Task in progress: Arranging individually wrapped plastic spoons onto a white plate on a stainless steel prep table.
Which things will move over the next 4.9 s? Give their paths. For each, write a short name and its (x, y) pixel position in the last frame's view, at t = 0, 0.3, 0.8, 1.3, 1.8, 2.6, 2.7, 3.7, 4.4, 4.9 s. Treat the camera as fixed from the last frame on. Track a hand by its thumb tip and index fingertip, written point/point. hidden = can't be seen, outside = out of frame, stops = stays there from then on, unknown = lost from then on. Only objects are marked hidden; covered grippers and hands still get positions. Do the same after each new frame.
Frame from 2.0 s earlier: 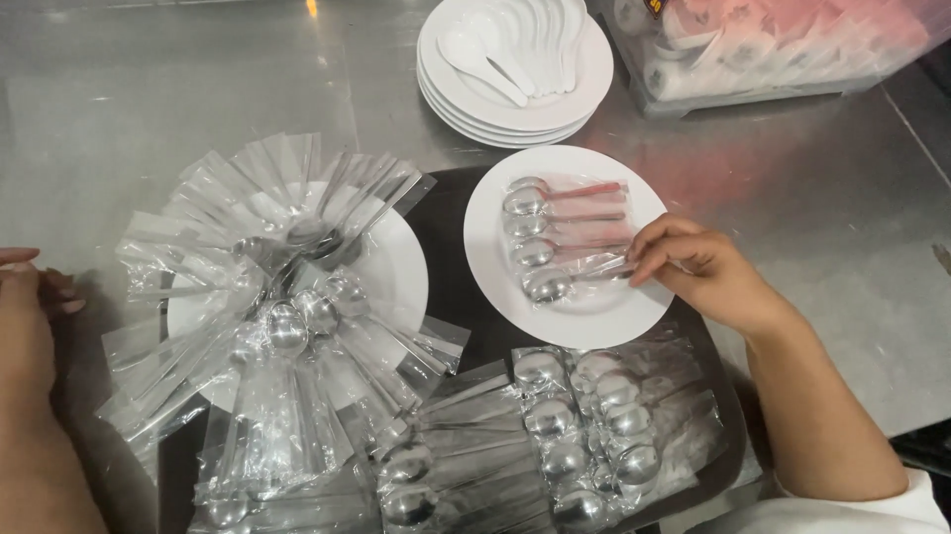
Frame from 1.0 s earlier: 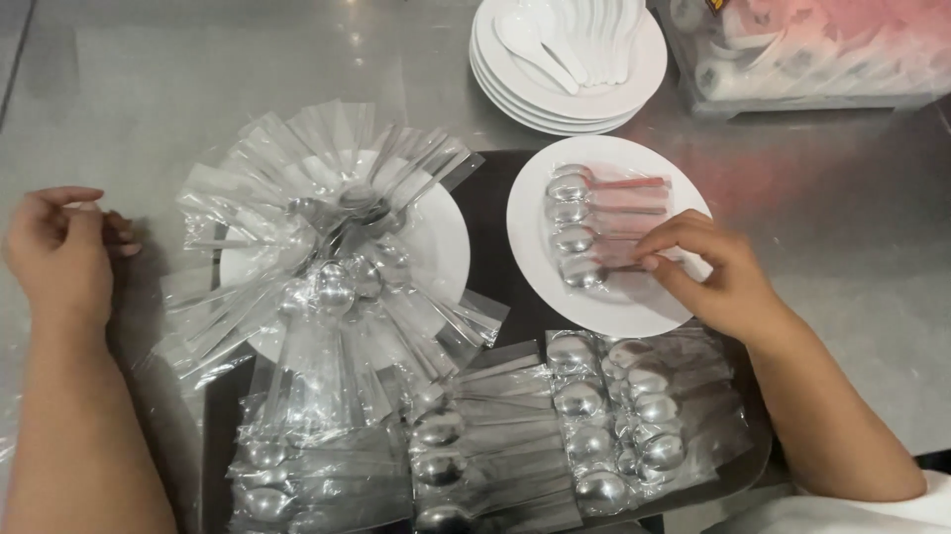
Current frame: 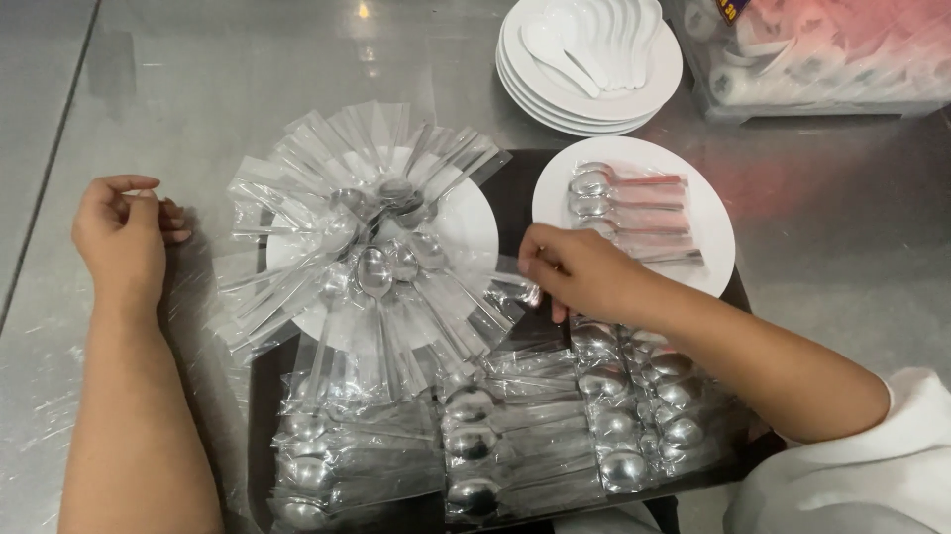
plastic-wrapped silver spoon: (478, 271) (509, 214) (628, 204) (636, 237) stops
plastic-wrapped silver spoon: (461, 286) (461, 286) (461, 286) (461, 286) (461, 286) (461, 286) (461, 286) (554, 237) (631, 206) (625, 213)
right hand: (523, 268)/(528, 278) (554, 217)/(565, 214) (689, 204)/(680, 191) (700, 239)/(677, 229) (683, 245)/(663, 236) (634, 249)/(608, 246) (590, 270)/(569, 264) (605, 231)/(598, 196) (696, 210)/(696, 205) (686, 213)/(680, 229)

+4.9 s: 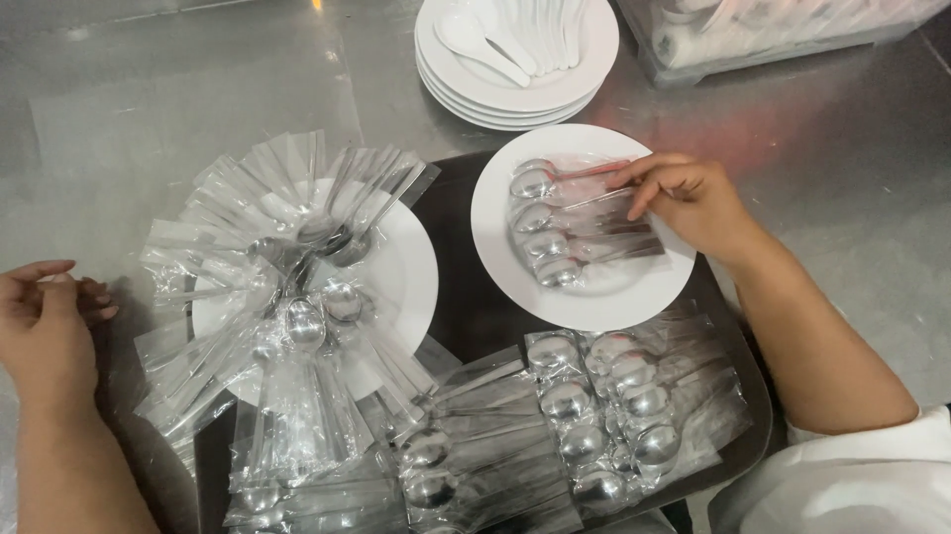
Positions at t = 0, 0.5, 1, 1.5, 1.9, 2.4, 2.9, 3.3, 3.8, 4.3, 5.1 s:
plastic-wrapped silver spoon: hidden hidden hidden hidden hidden hidden (385, 337) (410, 310) (405, 306) (409, 306) (495, 179)
plastic-wrapped silver spoon: hidden hidden hidden hidden hidden hidden hidden (394, 339) (394, 339) (414, 321) (417, 302)
right hand: (640, 195)/(633, 215) (631, 208)/(595, 207) (591, 243)/(569, 218) (583, 244)/(560, 223) (658, 206)/(612, 216) (634, 212)/(599, 226) (404, 377)/(431, 328) (448, 322)/(443, 299) (431, 349)/(450, 324) (453, 322)/(453, 322) (563, 202)/(544, 162)

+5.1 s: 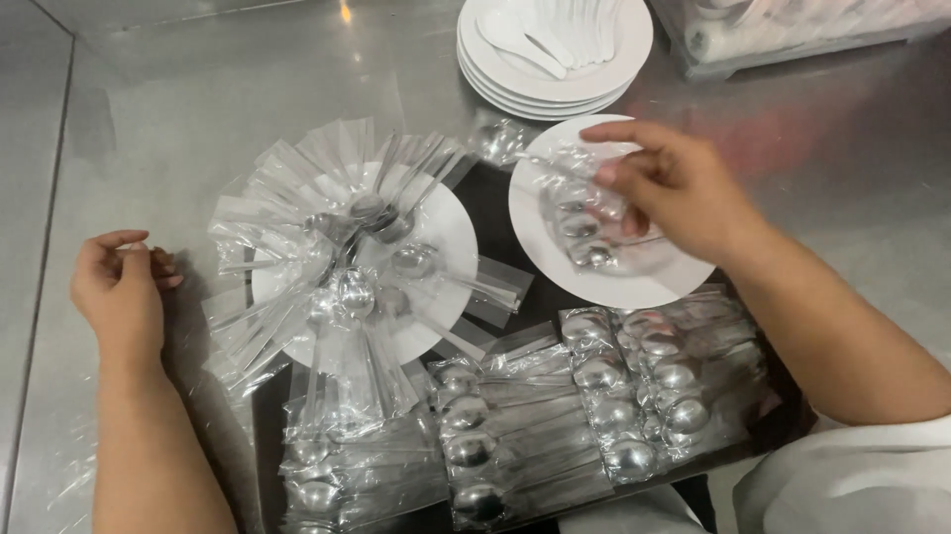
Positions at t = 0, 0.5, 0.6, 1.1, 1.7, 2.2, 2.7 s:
plastic-wrapped silver spoon: (538, 159) (633, 119) (612, 130) (607, 159) stops
right hand: (603, 181)/(585, 142) (687, 143)/(668, 121) (679, 145)/(658, 135) (676, 170)/(640, 164) (676, 180)/(636, 172) (691, 171)/(647, 156) (500, 273)/(486, 228)

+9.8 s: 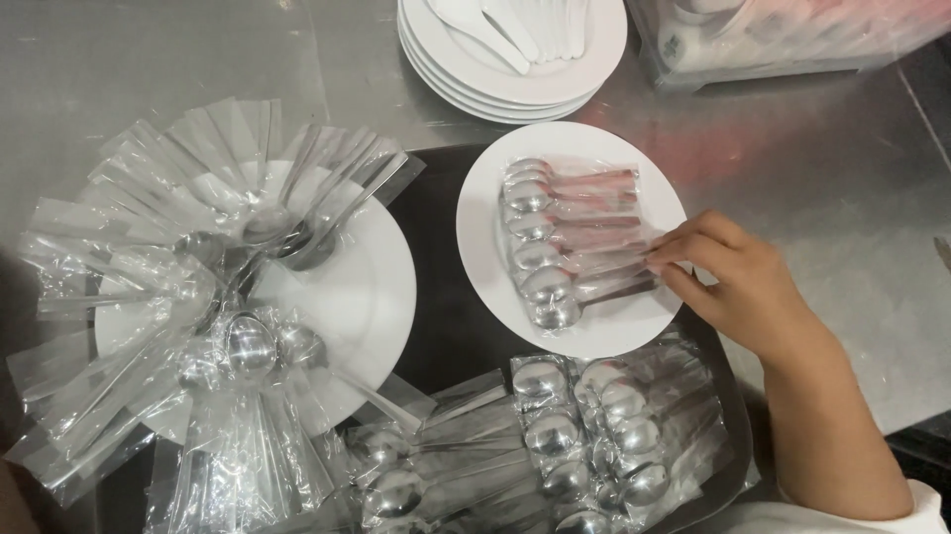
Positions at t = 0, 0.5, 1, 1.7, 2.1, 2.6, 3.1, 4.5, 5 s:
plastic-wrapped silver spoon: (354, 381) (354, 381) (354, 381) (354, 378) (421, 382) (589, 230) (590, 245) stops
right hand: (661, 267)/(654, 265) (658, 275)/(655, 271) (658, 264)/(646, 261) (471, 444)/(425, 436) (539, 423)/(484, 402) (698, 212)/(668, 198) (659, 233)/(649, 216) (574, 244)/(557, 233) (404, 173)/(380, 181)

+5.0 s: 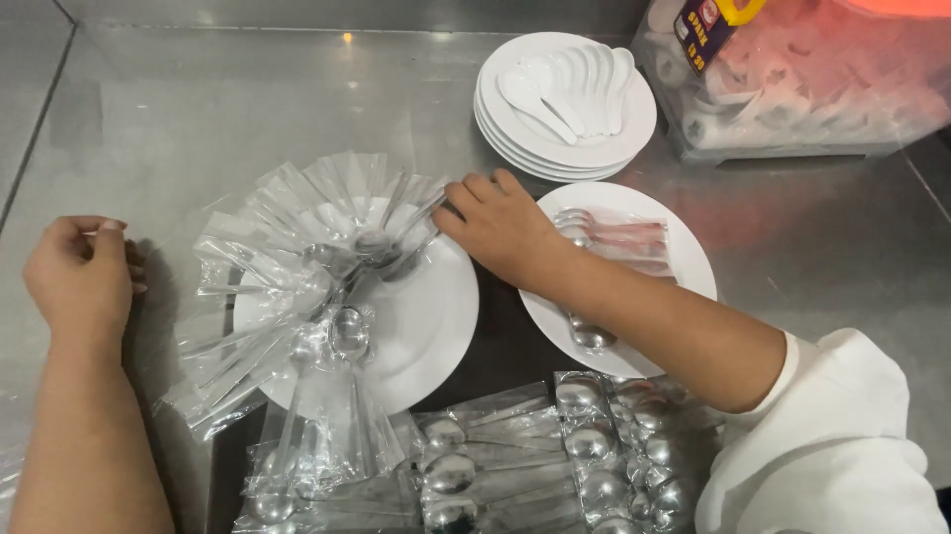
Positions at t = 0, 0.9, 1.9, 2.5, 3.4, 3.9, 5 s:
plastic-wrapped silver spoon: (422, 234) (637, 232) (613, 256) stops
plastic-wrapped silver spoon: hidden (409, 220) (409, 220) (409, 220) (388, 237) (422, 282) (608, 161)
right hand: (472, 211)/(453, 215) (686, 231)/(676, 228) (646, 251)/(650, 237) (661, 240)/(659, 232) (434, 242)/(382, 229) (452, 302)/(422, 295) (612, 191)/(592, 149)

